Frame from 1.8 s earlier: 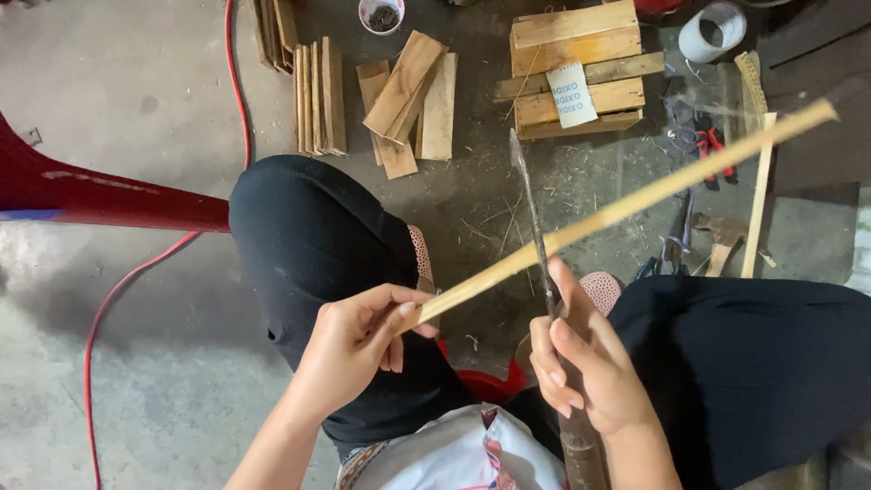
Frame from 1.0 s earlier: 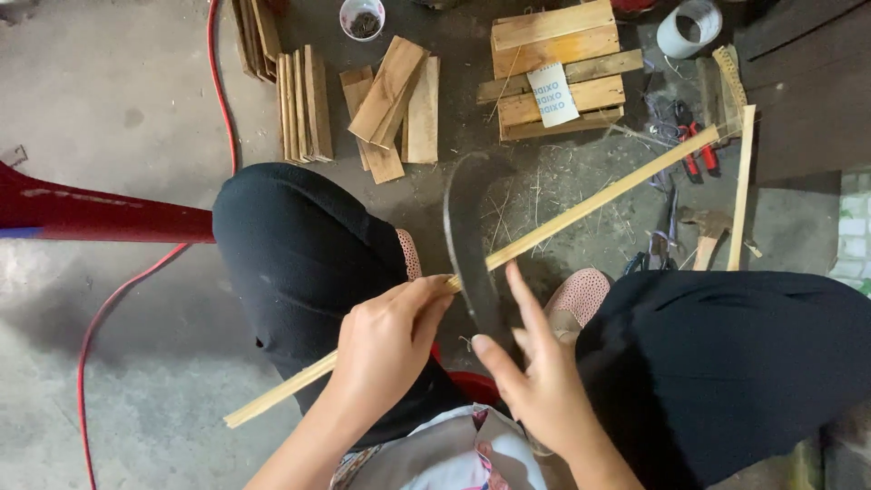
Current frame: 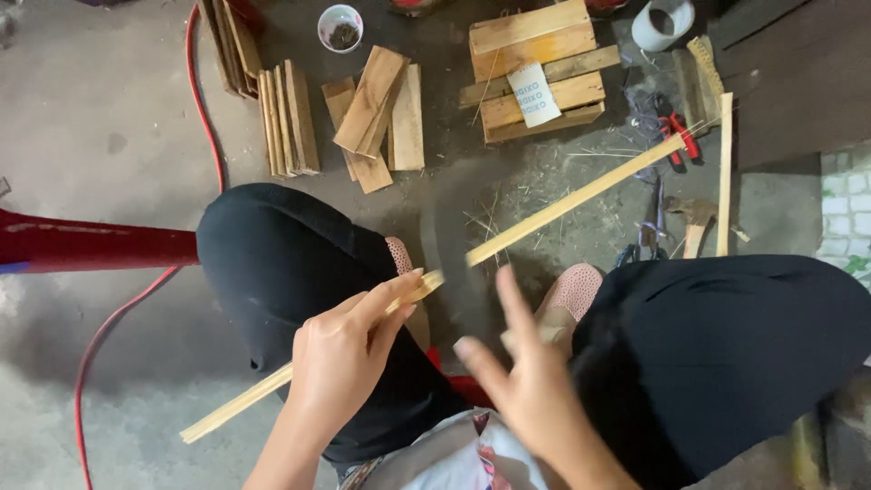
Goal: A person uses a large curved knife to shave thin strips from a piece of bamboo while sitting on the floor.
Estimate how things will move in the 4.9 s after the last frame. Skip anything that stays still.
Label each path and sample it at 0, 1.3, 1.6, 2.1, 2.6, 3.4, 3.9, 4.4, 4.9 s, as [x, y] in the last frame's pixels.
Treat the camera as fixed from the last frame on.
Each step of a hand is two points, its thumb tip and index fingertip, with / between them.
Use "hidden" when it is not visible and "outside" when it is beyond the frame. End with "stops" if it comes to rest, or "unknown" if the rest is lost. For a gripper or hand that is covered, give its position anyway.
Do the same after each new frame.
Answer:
large curved knife: [476, 313] [516, 304] [513, 292] [508, 293] [477, 298] [462, 318] [477, 316] [456, 331] [540, 296]
long bamboo strip: [433, 282] [421, 274] [418, 279] [413, 276] [425, 263] [414, 276] [421, 279] [400, 277] [402, 278]
left hand: [402, 310]/[410, 277] [401, 299]/[396, 285] [397, 296]/[398, 269] [394, 290]/[396, 269] [389, 289]/[391, 267] [394, 290]/[397, 273] [391, 304]/[398, 288] [378, 300]/[382, 282] [371, 304]/[372, 281]
right hand: [475, 347]/[515, 272] [490, 334]/[537, 260] [492, 314]/[538, 249] [483, 319]/[527, 249] [469, 326]/[512, 254] [459, 353]/[493, 274] [467, 350]/[502, 273] [456, 359]/[488, 284] [536, 322]/[532, 252]

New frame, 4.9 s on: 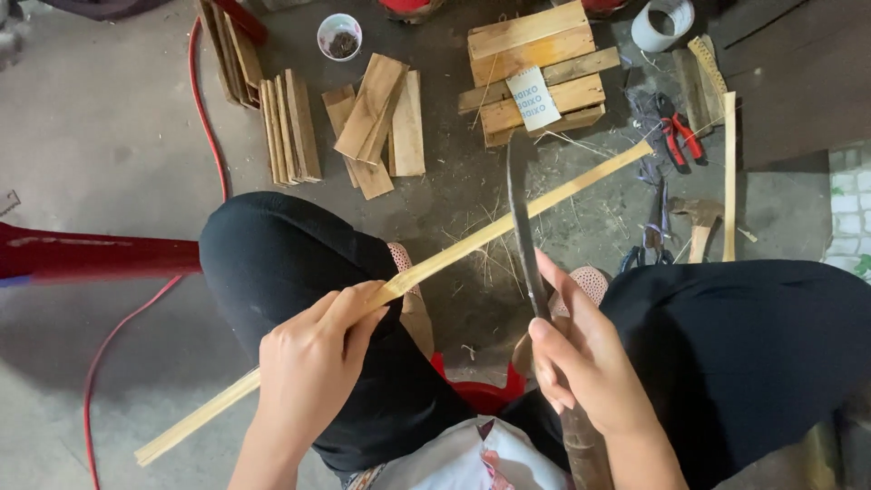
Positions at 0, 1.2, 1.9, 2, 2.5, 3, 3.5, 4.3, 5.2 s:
large curved knife: [539, 299] [581, 292] [566, 289] [566, 287] [568, 290] [563, 289] stops
long bamboo strip: [400, 284] [453, 294] [483, 280] [482, 278] [481, 283] [474, 285] [469, 286] stops
left hand: [370, 311]/[371, 288] [418, 317]/[412, 278] [496, 291]/[483, 281] [495, 289]/[481, 281] [499, 281]/[493, 271] [500, 286]/[499, 284] [501, 289]/[498, 277] [486, 285]/[491, 277] [483, 287]/[485, 271]
right hand: [535, 326]/[530, 256] [584, 298]/[553, 235] [571, 307]/[549, 244] [569, 306]/[549, 243] [568, 301]/[548, 244] [562, 301]/[545, 242] [558, 303]/[541, 243] [559, 306]/[542, 241] [560, 307]/[537, 236]

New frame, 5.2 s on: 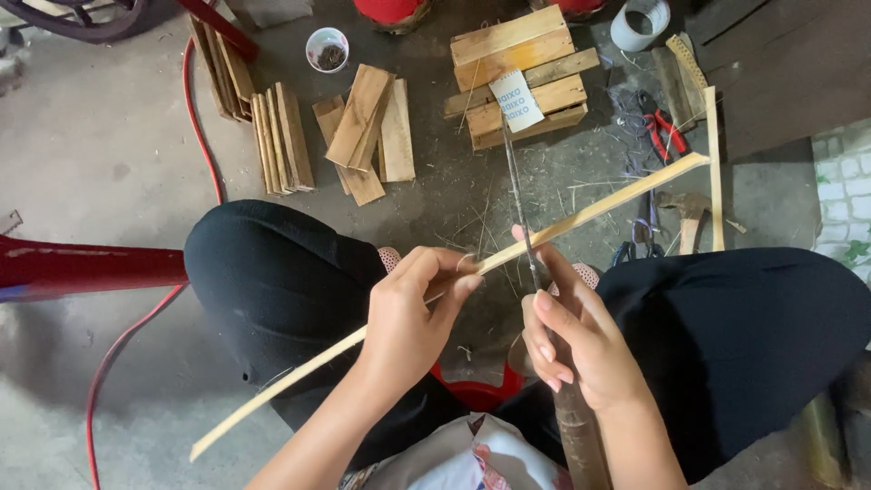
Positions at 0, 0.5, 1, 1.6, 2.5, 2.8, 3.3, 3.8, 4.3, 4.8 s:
large curved knife: [538, 280] [630, 313] [681, 302] [545, 305] [500, 351] [462, 382] [492, 329] [550, 321] [580, 319] [543, 315]
long bamboo strip: [446, 286] [287, 127] [94, 102] [410, 218] [435, 270] [412, 269] [380, 251] [184, 177] [325, 310] [377, 312]
left hand: [466, 284]/[467, 268] [259, 224]/[258, 203] [257, 200]/[243, 169] [448, 246]/[430, 216] [452, 276]/[448, 258] [438, 274]/[429, 263] [402, 279]/[401, 256] outside [391, 257]/[399, 237] [455, 279]/[451, 271]
right hand: [538, 298]/[517, 232] [654, 394]/[539, 290] [687, 358]/[611, 277] [530, 343]/[514, 261] [502, 489]/[455, 254] outside/[413, 270] [481, 365]/[449, 216] [535, 348]/[501, 231] [603, 336]/[549, 245] [544, 314]/[505, 267]

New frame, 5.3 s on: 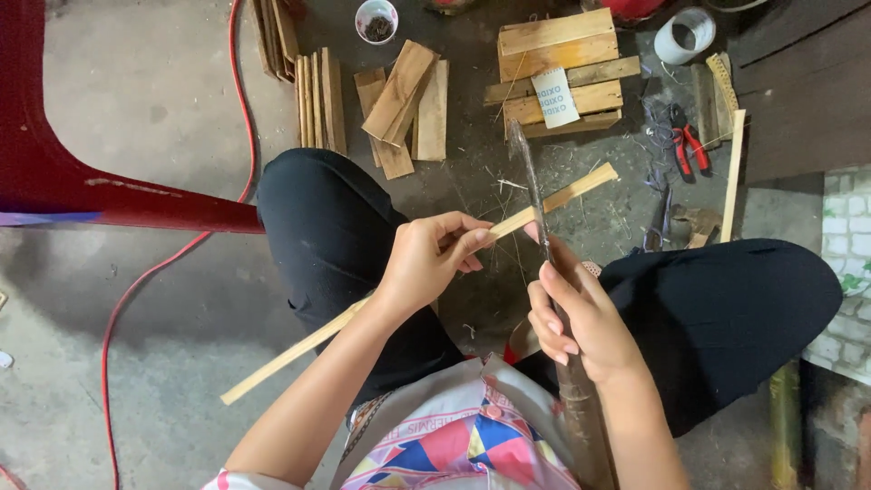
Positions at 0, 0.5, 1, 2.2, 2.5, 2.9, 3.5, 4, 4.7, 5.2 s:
large curved knife: [551, 272] [552, 270] [544, 280] [534, 285] [533, 281] [534, 276] [552, 280] [552, 275] [540, 281] [532, 298]
long bamboo strip: [425, 267] [421, 273] [481, 276] [481, 298] [482, 296] [483, 310] [492, 319] [496, 322] [495, 318] [495, 338]
thin bamboo sliver: hidden hidden hidden hidden hidden hidden hidden hidden [503, 270] [466, 251]
left hand: [484, 236]/[488, 230] [476, 248]/[472, 245] [481, 280]/[482, 270] [493, 294]/[458, 301] [495, 293]/[459, 302] [498, 299]/[467, 318] [503, 281]/[484, 317] [512, 283]/[488, 318] [490, 278]/[470, 302] [483, 143]/[467, 160]
right hand: [548, 264]/[522, 228] [548, 263]/[525, 227] [513, 273]/[506, 253] [496, 278]/[508, 271] [492, 275]/[510, 273] [496, 272]/[518, 288] [507, 270]/[533, 295] [518, 268]/[532, 290] [504, 276]/[531, 291] [497, 306]/[517, 302]

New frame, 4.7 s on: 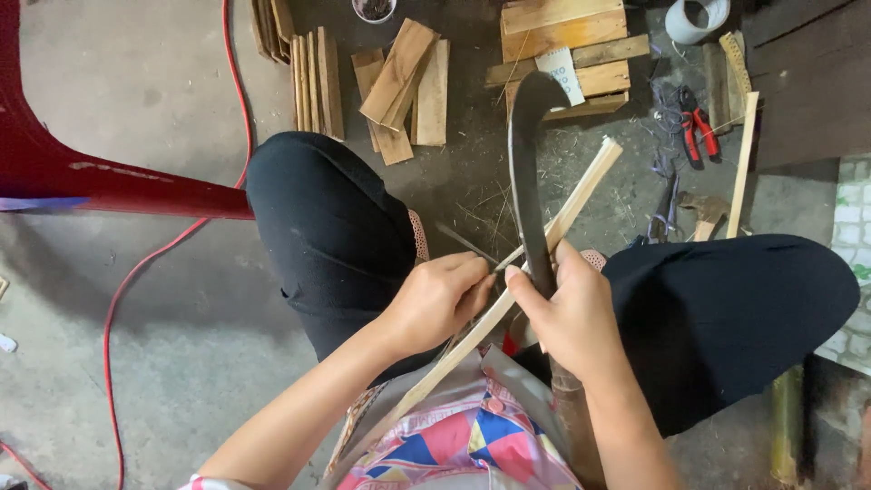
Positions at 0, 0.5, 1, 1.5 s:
large curved knife: [542, 275] [533, 293] [559, 293] [631, 271]
long bamboo strip: [495, 313] [495, 334] [514, 332] [545, 322]
thin bamboo sliver: [504, 264] [465, 244] [398, 67] hidden
left hand: [490, 273]/[469, 297] [482, 132]/[466, 150] [413, 29]/[413, 18] [514, 264]/[522, 227]
right hand: [505, 270]/[532, 286] [497, 301]/[518, 298] [533, 305]/[543, 299] [597, 264]/[610, 272]

